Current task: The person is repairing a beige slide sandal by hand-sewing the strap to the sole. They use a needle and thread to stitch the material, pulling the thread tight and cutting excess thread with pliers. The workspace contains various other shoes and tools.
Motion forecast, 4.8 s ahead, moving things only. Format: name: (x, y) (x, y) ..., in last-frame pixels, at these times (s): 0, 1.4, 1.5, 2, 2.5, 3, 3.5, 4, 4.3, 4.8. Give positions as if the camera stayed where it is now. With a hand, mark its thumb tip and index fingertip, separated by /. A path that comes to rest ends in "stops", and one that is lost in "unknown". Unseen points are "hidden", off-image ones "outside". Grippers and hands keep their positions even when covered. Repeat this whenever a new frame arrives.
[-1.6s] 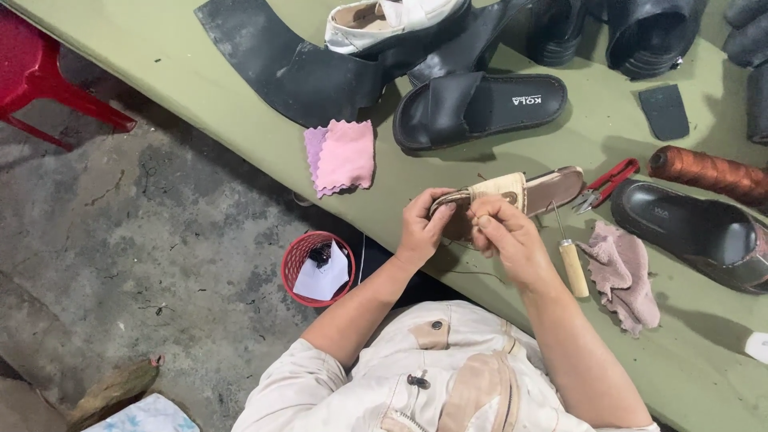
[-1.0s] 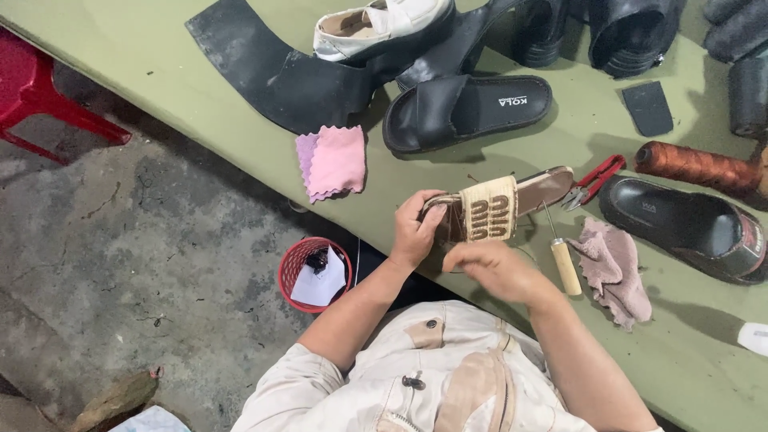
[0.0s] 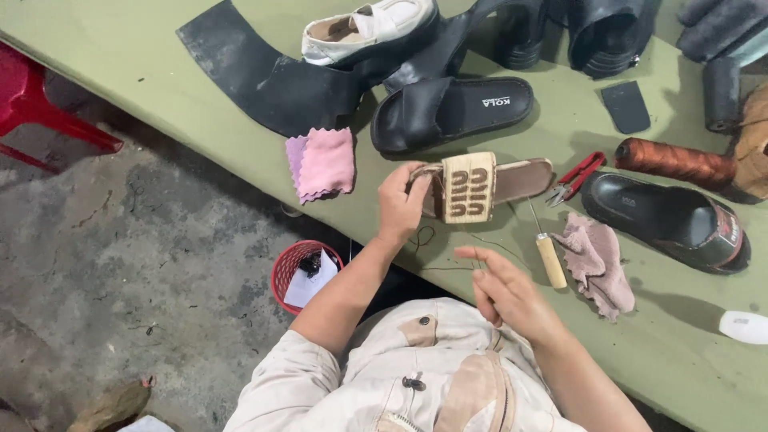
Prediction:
beige slide sandal: (478, 187) (496, 183) (506, 187) (514, 167) (529, 164) (557, 155) (571, 143) (586, 180) (613, 206) (625, 204)
brown sewing thread: hidden hidden hidden hidden hidden (535, 129) (516, 159) (533, 177) (523, 173) (545, 165)
left hand: (424, 175)/(428, 169) (469, 163)/(469, 158) (488, 168)/(485, 163) (502, 135)/(497, 130) (532, 132)/(525, 124) (537, 118)/(542, 116) (500, 145)/(509, 149) (519, 190)/(530, 181) (505, 179)/(507, 181) (526, 170)/(539, 165)
right hand: (477, 272)/(456, 253) (607, 292)/(624, 239) (598, 261)/(617, 213) unknown

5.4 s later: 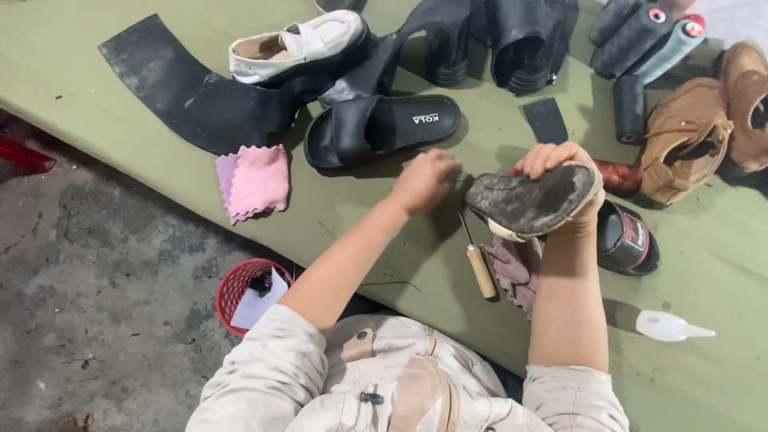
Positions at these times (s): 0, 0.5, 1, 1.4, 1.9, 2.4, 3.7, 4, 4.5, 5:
beige slide sandal: (532, 202) (537, 201) (540, 199) (522, 169) (470, 158) (455, 159) (596, 107) (626, 111) (600, 144) (541, 209)
brown sewing thread: (464, 175) (457, 178) (478, 177) (487, 144) (426, 80) (470, 100) (495, 214) (457, 191) (441, 184) (416, 167)
left hand: (446, 183)/(459, 168) (435, 167)/(435, 167) (466, 175)/(463, 178) (430, 114)/(432, 122) outside/(319, 19) outside/(390, 3) (469, 227)/(467, 233) (421, 204)/(414, 205) (374, 194)/(376, 194) (300, 169)/(302, 172)
right hand: (573, 171)/(551, 171) (591, 179)/(555, 172) (598, 175)/(554, 164) (561, 156)/(549, 150) (500, 152)/(496, 129) (484, 154)/(483, 135) (630, 138)/(635, 110) (664, 143)/(688, 128) (647, 144)/(656, 133) (570, 168)/(569, 159)

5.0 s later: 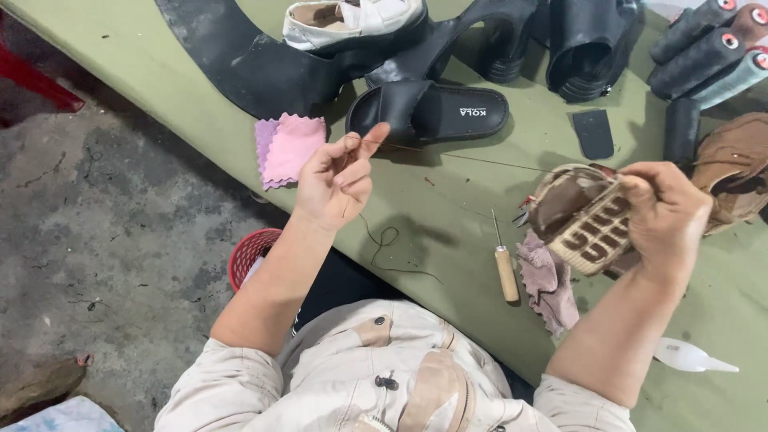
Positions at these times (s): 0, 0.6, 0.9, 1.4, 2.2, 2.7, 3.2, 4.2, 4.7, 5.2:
beige slide sandal: (584, 220) (559, 228) (577, 224) (615, 223) (604, 227) (597, 233) (555, 239) (472, 232) (464, 220) (466, 221)
brown sewing thread: (468, 158) (434, 166) (437, 170) (436, 176) (449, 217) (449, 217) (465, 188) (393, 210) (343, 174) (343, 174)
left hand: (346, 143)/(349, 146) (297, 131)/(288, 145) (325, 147)/(323, 147) (363, 171)/(359, 170) (357, 177)/(350, 165) (476, 233)/(487, 172) (430, 169)/(436, 185) (364, 150)/(395, 174) (272, 175)/(263, 147) (420, 205)/(424, 192)
right hand: (627, 182)/(622, 173) (579, 185)/(583, 191) (609, 184)/(612, 182) (673, 185)/(665, 184) (657, 186)/(659, 184) (654, 196)/(652, 185) (586, 199)/(582, 186) (451, 189)/(453, 182) (446, 183)/(449, 177) (456, 182)/(457, 178)

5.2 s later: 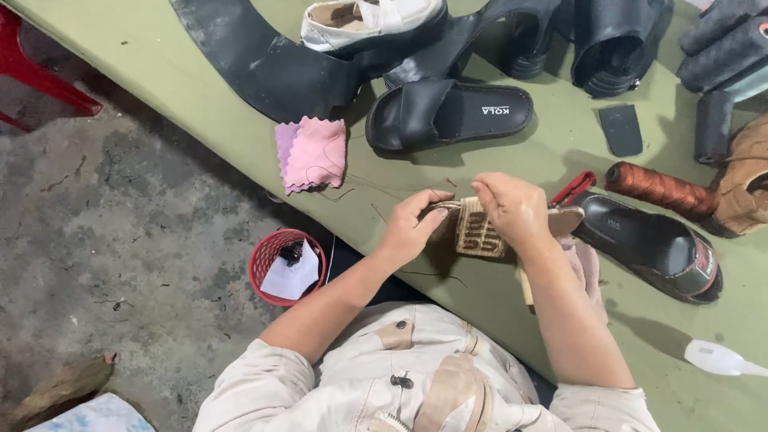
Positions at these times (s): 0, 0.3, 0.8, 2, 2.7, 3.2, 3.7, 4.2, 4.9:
beige slide sandal: (490, 226) (489, 221) (479, 214) (528, 230) (515, 230) (489, 221) (469, 225) (460, 229) (470, 229)
wooden-handled awl: (526, 286) (526, 286) (538, 277) (508, 232) (490, 229) (507, 201) (504, 205) (463, 222) (462, 220)
left hand: (442, 210)/(447, 197) (434, 203)/(432, 196) (425, 192)/(425, 190) (452, 218)/(460, 208) (447, 214)/(449, 212) (440, 199)/(441, 183) (430, 171)/(441, 167) (436, 181)/(441, 171) (438, 186)/(433, 175)
right hand: (479, 186)/(479, 181) (504, 247)/(515, 227) (543, 293)/(540, 254) (476, 223)/(484, 213) (467, 218)/(476, 213) (489, 203)/(497, 180) (480, 215)/(484, 188) (464, 231)/(456, 198) (464, 242)/(464, 215)

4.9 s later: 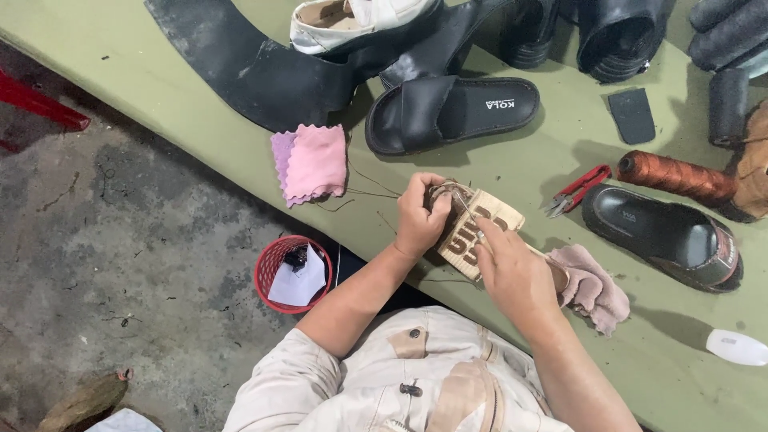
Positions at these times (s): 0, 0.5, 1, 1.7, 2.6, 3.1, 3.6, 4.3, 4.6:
beige slide sandal: (484, 235) (487, 237) (489, 235) (510, 226) (507, 242) (506, 238) (498, 231) stops
wooden-handled awl: (480, 235) (478, 237) (475, 231) (481, 234) (475, 267) (468, 260) (464, 262) (459, 252) (460, 251)
left hand: (448, 192)/(442, 181) (449, 193)/(447, 179) (455, 195)/(448, 182) (460, 198)/(454, 186) (453, 227)/(435, 226) (452, 231)/(433, 231) (440, 231)/(424, 231) stops
right hand: (478, 249)/(476, 220) (476, 253)/(473, 220) (476, 248)/(475, 218) (484, 243)/(480, 217) (473, 281)/(471, 250) (468, 277)/(467, 249) (475, 265)/(458, 242) (465, 254)/(453, 230) (460, 257)/(455, 230)

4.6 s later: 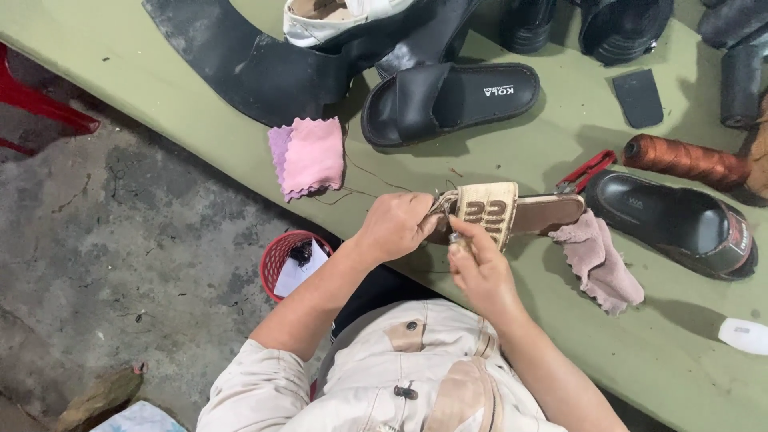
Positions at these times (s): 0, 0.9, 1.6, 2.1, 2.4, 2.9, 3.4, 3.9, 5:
beige slide sandal: (497, 214) (507, 229) (503, 230) (503, 231) (504, 231) (506, 227) (505, 227) stops
wooden-handled awl: (456, 240) (462, 254) (461, 257) (460, 255) (460, 258) (463, 254) (461, 249) (459, 242) (461, 236)
brown sewing thread: (371, 182) (371, 182) (435, 214) (436, 218) (435, 229) (394, 204) (391, 200) (387, 198) (384, 197)
left hand: (436, 216)/(420, 218) (442, 240)/(427, 230) (415, 204)/(449, 183) (431, 212)/(430, 215) (431, 224)/(431, 225) (437, 217)/(443, 218) (435, 211)/(444, 213) (438, 216)/(446, 217) (450, 235)/(445, 217)
right hand: (456, 246)/(451, 219) (454, 267)/(461, 247) (452, 261)/(457, 250) (455, 259)/(455, 251) (451, 259)/(452, 259) (451, 253)/(461, 250) (455, 247)/(453, 251) (457, 239)/(453, 255) (461, 235)/(456, 238)

